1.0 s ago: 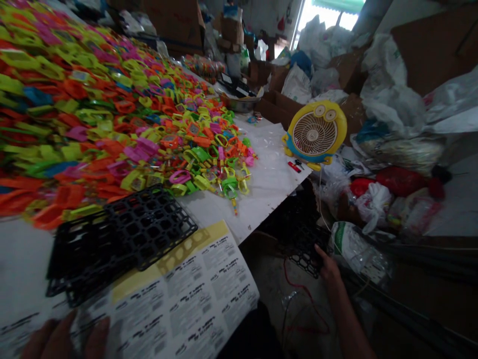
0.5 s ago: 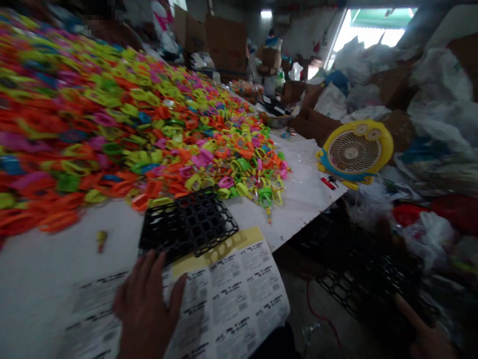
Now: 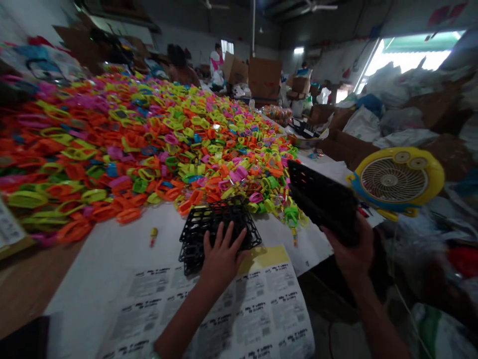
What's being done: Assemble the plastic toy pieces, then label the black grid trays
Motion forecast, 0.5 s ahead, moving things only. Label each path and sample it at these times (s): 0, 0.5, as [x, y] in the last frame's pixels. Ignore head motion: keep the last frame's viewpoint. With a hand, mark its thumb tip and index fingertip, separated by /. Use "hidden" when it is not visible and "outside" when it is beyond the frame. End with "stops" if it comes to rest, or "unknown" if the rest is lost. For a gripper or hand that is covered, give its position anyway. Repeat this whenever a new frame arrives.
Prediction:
thick stack of black grid trays: [323, 201] [262, 207]
thin stack of black grid trays: [218, 232] [201, 223]
left hand: [244, 250]/[246, 231] [227, 241]/[230, 223]
right hand: [328, 230]/[355, 214] [277, 240]/[267, 214]

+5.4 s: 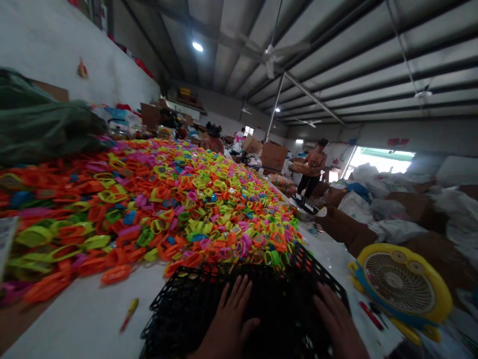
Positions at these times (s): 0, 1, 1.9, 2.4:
thick stack of black grid trays: [299, 304] [259, 309] [266, 304] [277, 304]
left hand: [254, 318]/[254, 284] [200, 347]/[216, 305] outside outside
right hand: [315, 331]/[307, 300] [277, 295]/[281, 270] [275, 316]/[274, 300] outside

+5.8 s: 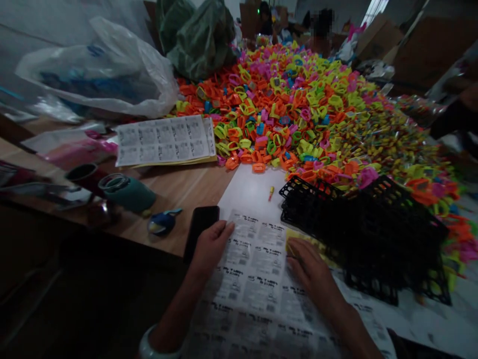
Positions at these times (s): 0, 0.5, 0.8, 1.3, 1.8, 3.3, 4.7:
white label sheet with yellow backing: [269, 294] [260, 291] [262, 283] [247, 286] [252, 283] [244, 289] [244, 289]
thick stack of black grid trays: [392, 239] [392, 239] [392, 239] [392, 239] [392, 239] [299, 173] [298, 178]
left hand: [240, 225]/[237, 233] [213, 224]/[213, 226] [222, 227]/[219, 225] [214, 230]/[213, 225] [205, 230]/[193, 215] [274, 176]/[269, 171] [217, 160]/[218, 155]
right hand: [291, 259]/[286, 241] [325, 260]/[313, 249] [333, 261]/[319, 252] [281, 235]/[277, 226] [402, 286]/[466, 289] [325, 182]/[329, 169] [310, 280]/[307, 265]

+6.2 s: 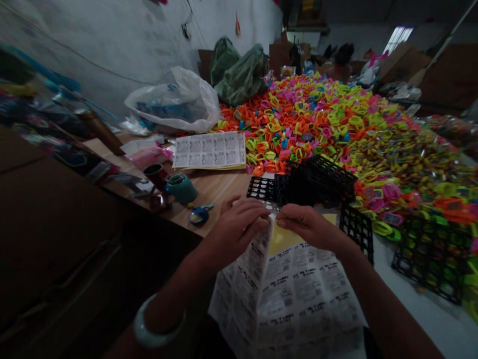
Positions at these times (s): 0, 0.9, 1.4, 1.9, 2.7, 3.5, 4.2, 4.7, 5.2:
white label sheet with yellow backing: [288, 284] [290, 251] [306, 259] [301, 259] [287, 262] [300, 235] stops
white printed sticker label: hidden hidden hidden hidden [291, 284] [341, 171] [340, 173] [331, 178] [333, 165]
single black grid tray: hidden hidden hidden hidden [329, 171] [329, 171] [327, 169] [324, 173] [329, 156]
left hand: [262, 224]/[270, 218] [256, 207]/[256, 235] [263, 252]/[256, 270] [254, 249]/[248, 265] [258, 235]/[254, 243] [334, 179]/[334, 174] [356, 185]/[352, 169] [346, 199]/[348, 179] [323, 176]/[332, 162]
right hand: [278, 223]/[281, 231] [258, 234]/[255, 225] [266, 267]/[266, 266] [258, 264]/[252, 260] [314, 284]/[311, 289] [363, 165]/[358, 168] [357, 167]/[350, 171] [346, 173]/[348, 174] [354, 161]/[351, 164]

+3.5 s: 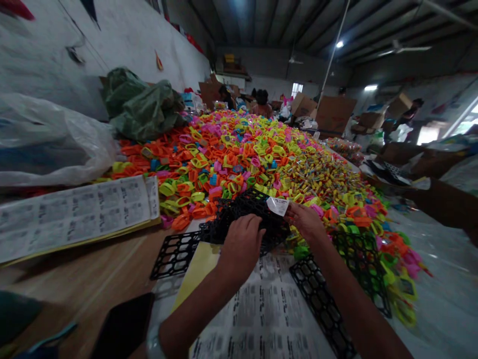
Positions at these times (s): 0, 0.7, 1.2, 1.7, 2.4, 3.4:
white label sheet with yellow backing: [250, 309] [250, 309] [250, 309] [250, 309] [250, 309] outside
white printed sticker label: [278, 205] [277, 208] [271, 213] [266, 204] [216, 253] [291, 217]
single black grid tray: [261, 212] [261, 209] [262, 211] [258, 197] [217, 240] [300, 216]
left hand: [263, 230]/[264, 223] [289, 226]/[283, 206] [285, 242]/[283, 216] [251, 230]/[257, 210] [176, 298]/[196, 272] outside/[162, 338]
right hand: [290, 203]/[287, 205] [285, 205]/[282, 209] [281, 209]/[283, 208] [277, 205]/[277, 206] [274, 283]/[260, 275] [276, 273]/[278, 256]

